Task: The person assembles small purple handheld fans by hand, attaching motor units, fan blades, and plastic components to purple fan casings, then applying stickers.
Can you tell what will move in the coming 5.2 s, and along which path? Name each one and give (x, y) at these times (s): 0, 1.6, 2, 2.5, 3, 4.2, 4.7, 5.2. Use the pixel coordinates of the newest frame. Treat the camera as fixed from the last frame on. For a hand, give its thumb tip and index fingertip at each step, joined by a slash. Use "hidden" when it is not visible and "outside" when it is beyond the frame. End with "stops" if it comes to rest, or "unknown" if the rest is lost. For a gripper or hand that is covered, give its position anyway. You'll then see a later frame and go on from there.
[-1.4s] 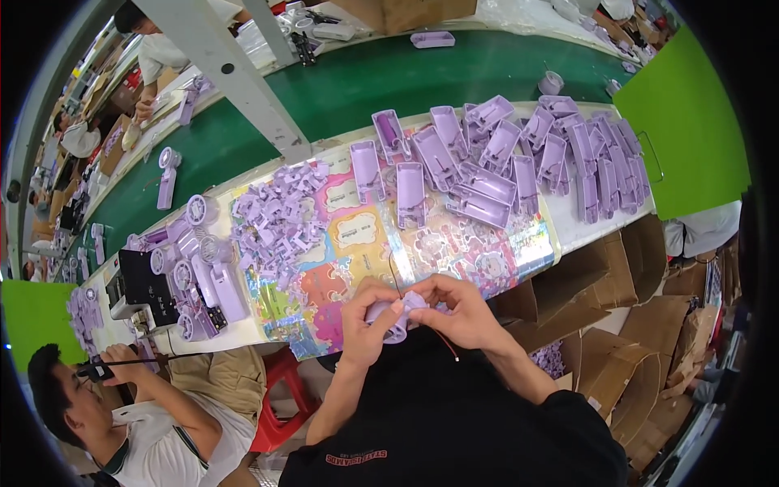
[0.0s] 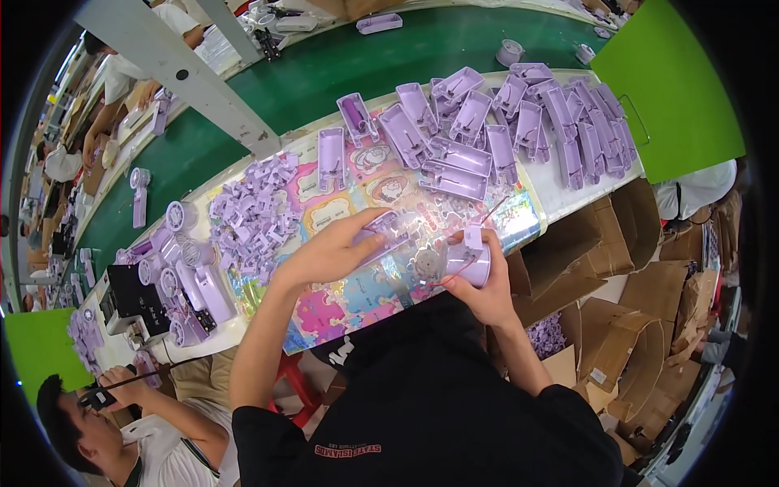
purple round fan head with wires: (469, 263) (419, 241) (325, 180) (309, 78) (240, 95) (222, 110) stops
purple fan handle casing: (379, 234) (368, 248) (284, 222) (296, 124) (262, 124) (231, 137) stops
purple round fan head with wires: (510, 52) (510, 52) (510, 52) (510, 52) (510, 52) (510, 52) (476, 35) outside
purple fan handle casing: (379, 23) (379, 23) (379, 23) (379, 23) (379, 23) (374, 83) (357, 105) (343, 124)
small purple hinge piece: (472, 237) (384, 245) (296, 203) (311, 82) hidden (278, 73) stops
left hand: (389, 245)/(390, 211) (390, 263)/(384, 235) (299, 216)/(298, 189) (310, 86)/(306, 84) (264, 64)/(246, 51) (354, 133)/(335, 113) (468, 63)/(474, 44) (421, 44)/(417, 28)
right hand: (440, 281)/(461, 237) (424, 256)/(389, 216) (349, 233)/(341, 193) (297, 239)/(282, 229) (293, 258)/(274, 242) (294, 251)/(281, 239) (285, 254)/(277, 236) (288, 244)/(267, 223)

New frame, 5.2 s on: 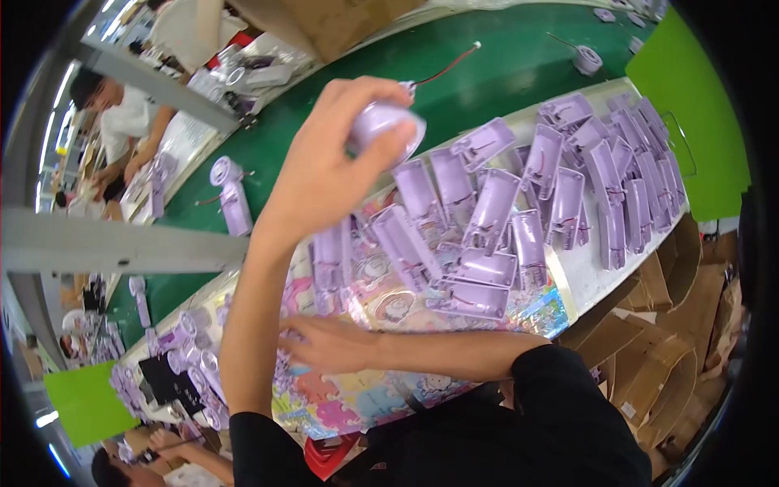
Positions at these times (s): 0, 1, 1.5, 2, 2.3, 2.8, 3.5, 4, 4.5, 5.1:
purple round fan head with wires: (387, 131) (348, 427) (355, 438) (348, 457) (391, 437) (381, 422) (385, 450) (381, 443) (361, 376) (279, 129)
purple fan handle casing: (330, 253) (330, 253) (330, 253) (330, 253) (330, 253) (338, 246) (355, 388) (356, 399) (327, 369) (293, 171)
small purple hinge piece: hidden (340, 442) (353, 443) (344, 461) (381, 424) (360, 418) (349, 450) (356, 435) (337, 375) (287, 148)
left hand: (408, 134)/(400, 100) (368, 406)/(348, 376) (380, 417)/(364, 385) (367, 406)/(366, 401) (335, 346)/(321, 315) (322, 246)/(346, 216) (375, 389)/(370, 343) (391, 380)/(383, 342) (371, 331)/(360, 287) (289, 148)/(289, 156)
right hand: (298, 357)/(275, 339) (380, 392)/(366, 368) (388, 397)/(381, 383) (379, 416)/(373, 398) (408, 357)/(401, 346) (387, 375)/(396, 345) (429, 387)/(404, 370) (429, 381)/(395, 370) (441, 347)/(449, 325) (412, 351)/(407, 343)

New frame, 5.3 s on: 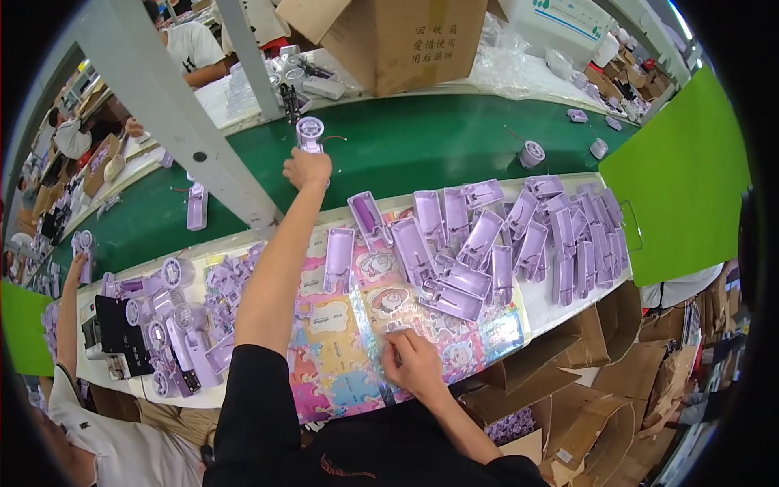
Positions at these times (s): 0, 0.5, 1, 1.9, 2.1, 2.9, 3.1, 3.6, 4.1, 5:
purple round fan head with wires: (310, 129) (252, 152) stops
purple fan handle casing: (313, 164) (241, 185) stops
purple round fan head with wires: (266, 381) (266, 381) (265, 383) (328, 403) (330, 407) (365, 376) (363, 399) (352, 404) (356, 393) (259, 306)
purple fan handle casing: (220, 353) (220, 353) (220, 353) (220, 353) (220, 353) (233, 346) (279, 380) (304, 394) (312, 384) (244, 360)
small purple hinge piece: (312, 147) (261, 199) (261, 199) (261, 199) (261, 199) hidden hidden hidden hidden hidden
left hand: (316, 152)/(301, 154) (305, 278)/(311, 254) (258, 371)/(261, 341) (318, 394)/(318, 383) (319, 396)/(320, 386) (241, 349)/(229, 325) (281, 383)/(274, 349) (323, 407)/(321, 357) (334, 383)/(329, 354) (257, 339)/(248, 311)
right hand: (390, 347)/(389, 338) (383, 346)/(385, 330) (289, 366)/(275, 330) (345, 389)/(333, 360) (347, 394)/(334, 362) (362, 382)/(358, 336) (357, 395)/(357, 351) (367, 392)/(341, 373) (372, 380)/(344, 363) (327, 332)/(313, 306)

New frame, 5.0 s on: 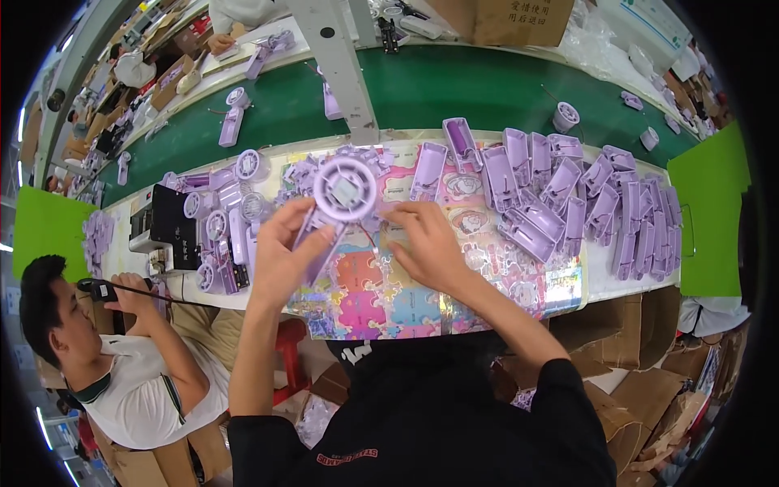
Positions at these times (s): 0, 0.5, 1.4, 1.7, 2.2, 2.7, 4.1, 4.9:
purple round fan head with wires: (344, 189) (458, 103) (404, 66) (392, 59) (392, 59) (392, 59) (426, 80) (477, 294)
purple fan handle casing: (314, 243) (419, 136) (438, 78) (438, 78) (438, 78) (438, 78) (411, 118) (392, 291)
purple round fan head with wires: (565, 117) (565, 117) (565, 117) (556, 105) (537, 95) (484, 221) (474, 223) (474, 223)
left hand: (331, 229)/(325, 201) (435, 129)/(428, 117) (437, 32)/(436, 25) (552, 127)/(548, 97) (524, 127)/(531, 98) (461, 248)/(495, 217) (403, 131)/(402, 108) (402, 307)/(413, 269)
right hand: (397, 244)/(391, 211) (381, 237)/(368, 218) (376, 245)/(368, 233) (373, 248)/(368, 238) (374, 245)/(367, 229) (364, 246)/(354, 241) (397, 209)/(394, 179) (470, 283)/(466, 268)

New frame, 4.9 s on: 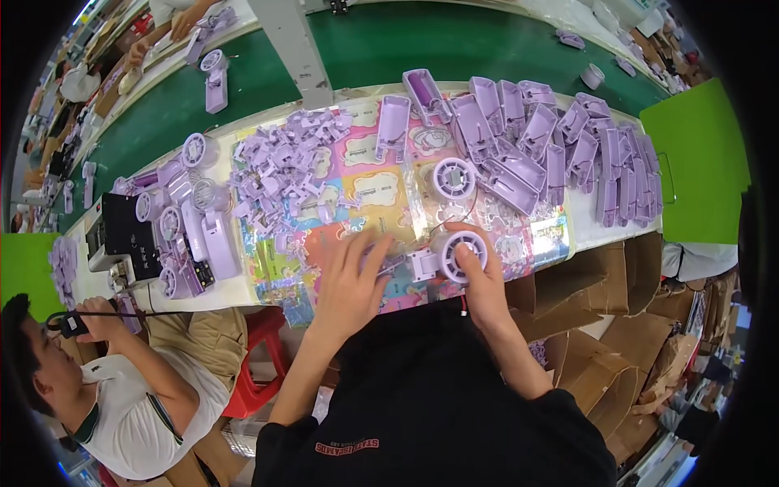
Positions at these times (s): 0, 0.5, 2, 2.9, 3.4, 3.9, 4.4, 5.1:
purple round fan head with wires: (463, 256) (445, 285) (461, 265) (462, 270) (460, 262) (463, 226) (471, 168) (394, 37)
purple fan handle casing: (380, 270) (380, 270) (389, 282) (401, 286) (404, 288) (412, 288) (434, 306) (364, 110)
left hand: (383, 279)/(390, 237) (421, 312)/(437, 307) (401, 303)/(396, 248) (423, 302)/(414, 263) (423, 289)/(418, 257) (428, 267)/(425, 238) (441, 212)/(457, 229) (379, 68)/(370, 61)
right hand: (455, 245)/(447, 229) (455, 260)/(422, 272) (451, 261)/(456, 228) (445, 273)/(448, 234) (443, 267)/(446, 228) (447, 221)/(438, 193) (496, 137)/(457, 143) (416, 245)/(413, 224)

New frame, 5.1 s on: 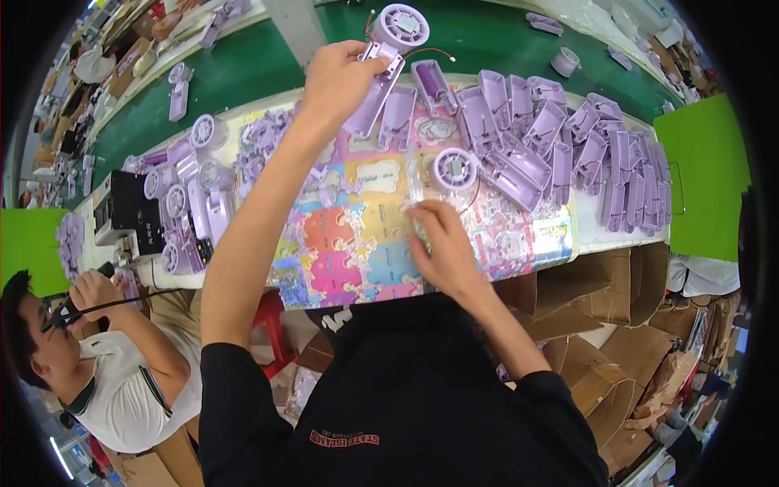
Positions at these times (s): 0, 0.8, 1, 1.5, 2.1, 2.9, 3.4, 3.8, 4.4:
purple round fan head with wires: (402, 28) (351, 18) (340, 18) stops
purple fan handle casing: (369, 97) (358, 56) (358, 53) (357, 37) stops
purple round fan head with wires: (455, 169) (455, 169) (455, 169) (450, 178) (440, 252) (403, 253) (415, 269) (459, 260) (472, 263)
purple fan handle casing: (397, 116) (397, 116) (397, 116) (397, 116) (397, 116) (397, 116) (397, 116) (398, 116) (426, 178)
small purple hinge piece: hidden hidden hidden (502, 255) (464, 227) (432, 233) (436, 240) (443, 228) (447, 241)
left hand: (387, 58)/(379, 51) (355, 36)/(334, 36) (388, 29)/(368, 14) (452, 207)/(468, 168) (427, 257)/(455, 215) (422, 246)/(421, 229) (413, 242)/(422, 239) (377, 139)/(413, 118) (424, 200)/(427, 160)
right hand: (416, 235)/(414, 214) (369, 218)/(365, 202) (372, 221)/(366, 200) (495, 245)/(498, 235) (466, 230)/(466, 215) (432, 250)/(431, 227) (432, 258)/(433, 237) (440, 215)/(444, 215) (451, 278)/(462, 241)

